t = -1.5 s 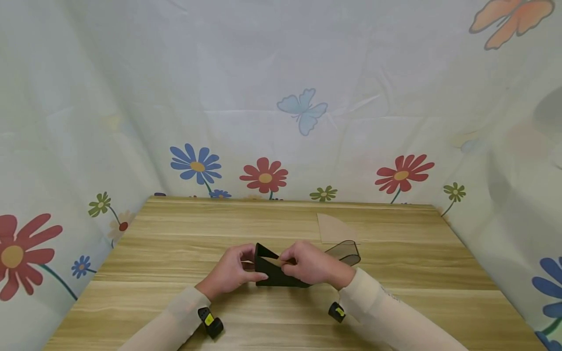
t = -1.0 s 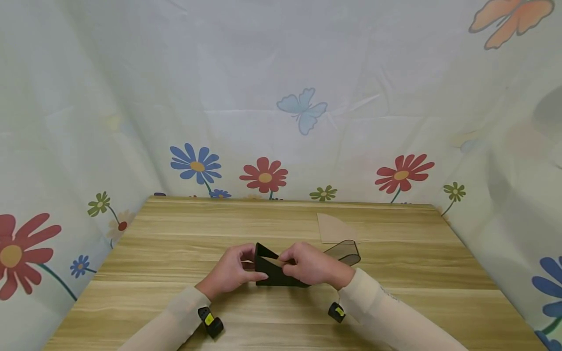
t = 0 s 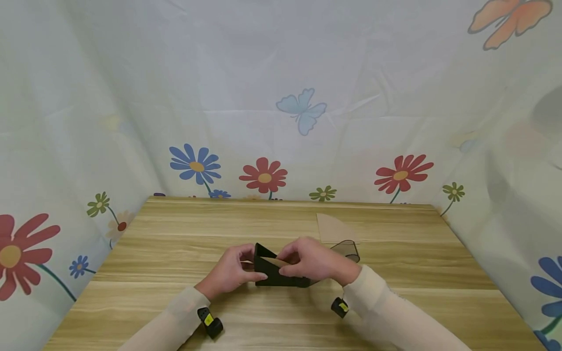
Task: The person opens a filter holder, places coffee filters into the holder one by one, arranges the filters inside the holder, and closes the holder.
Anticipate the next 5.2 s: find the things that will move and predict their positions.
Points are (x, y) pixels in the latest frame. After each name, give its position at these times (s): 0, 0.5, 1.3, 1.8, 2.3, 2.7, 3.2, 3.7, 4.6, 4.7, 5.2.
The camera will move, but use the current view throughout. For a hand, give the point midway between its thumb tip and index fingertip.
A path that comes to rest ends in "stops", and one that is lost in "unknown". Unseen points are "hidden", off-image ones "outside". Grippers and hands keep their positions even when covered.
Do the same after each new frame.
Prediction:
right hand: (282, 267) (291, 244) (324, 211) (333, 216) (333, 222) (334, 223) (335, 224) (336, 223) (338, 225) (339, 225) (343, 222)

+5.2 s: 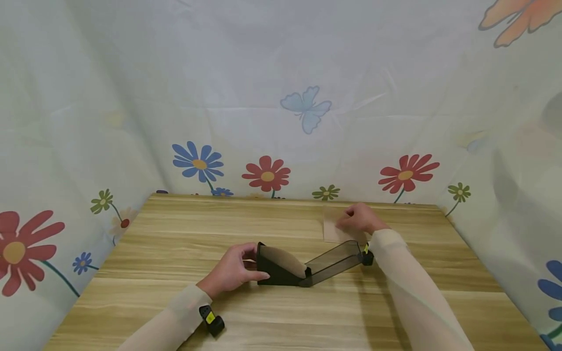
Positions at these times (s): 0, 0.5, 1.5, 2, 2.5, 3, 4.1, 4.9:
brown paper coffee filter: (337, 226) (341, 223) (343, 212) (339, 211) (328, 215) (310, 232) (290, 252) (283, 254)
right hand: (346, 222) (349, 217) (354, 210) (352, 210) (335, 215) (321, 232) (297, 251) (290, 261)

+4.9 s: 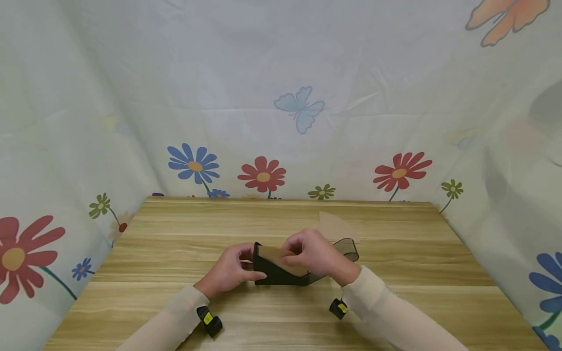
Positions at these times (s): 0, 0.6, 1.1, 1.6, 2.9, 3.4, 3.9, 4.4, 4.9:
right hand: (285, 260) (285, 263) (285, 264) (285, 266) (285, 267) (286, 264) (295, 245) (319, 213) (331, 211)

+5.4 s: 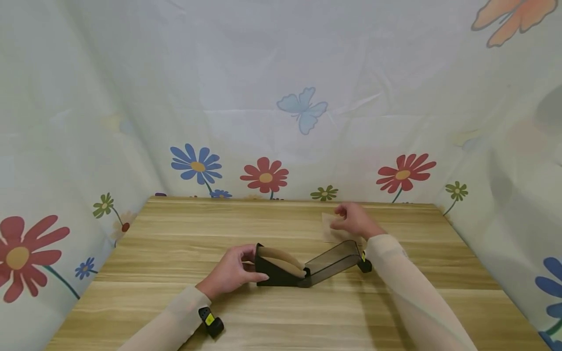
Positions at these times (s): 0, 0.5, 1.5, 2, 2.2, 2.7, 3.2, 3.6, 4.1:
brown paper coffee filter: (332, 228) (332, 225) (332, 225) (333, 223) (332, 224) (333, 224) (337, 224) (336, 223) (335, 217)

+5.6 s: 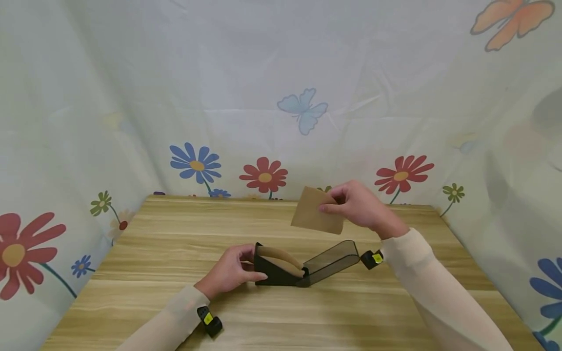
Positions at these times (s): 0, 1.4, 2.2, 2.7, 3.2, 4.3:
brown paper coffee filter: (315, 212) (294, 243) (284, 251) (279, 252) (278, 253) (274, 253)
right hand: (332, 209) (302, 242) (293, 252) (292, 255) (292, 259) (289, 264)

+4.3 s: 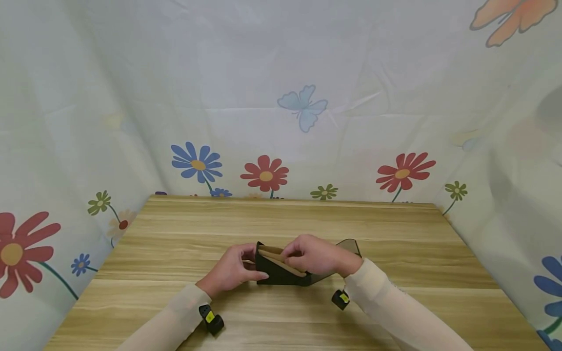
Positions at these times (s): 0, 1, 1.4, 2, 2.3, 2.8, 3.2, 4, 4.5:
right hand: (290, 262) (287, 264) (288, 263) (294, 250) (307, 241) (326, 241) (343, 242) (344, 249) (333, 246)

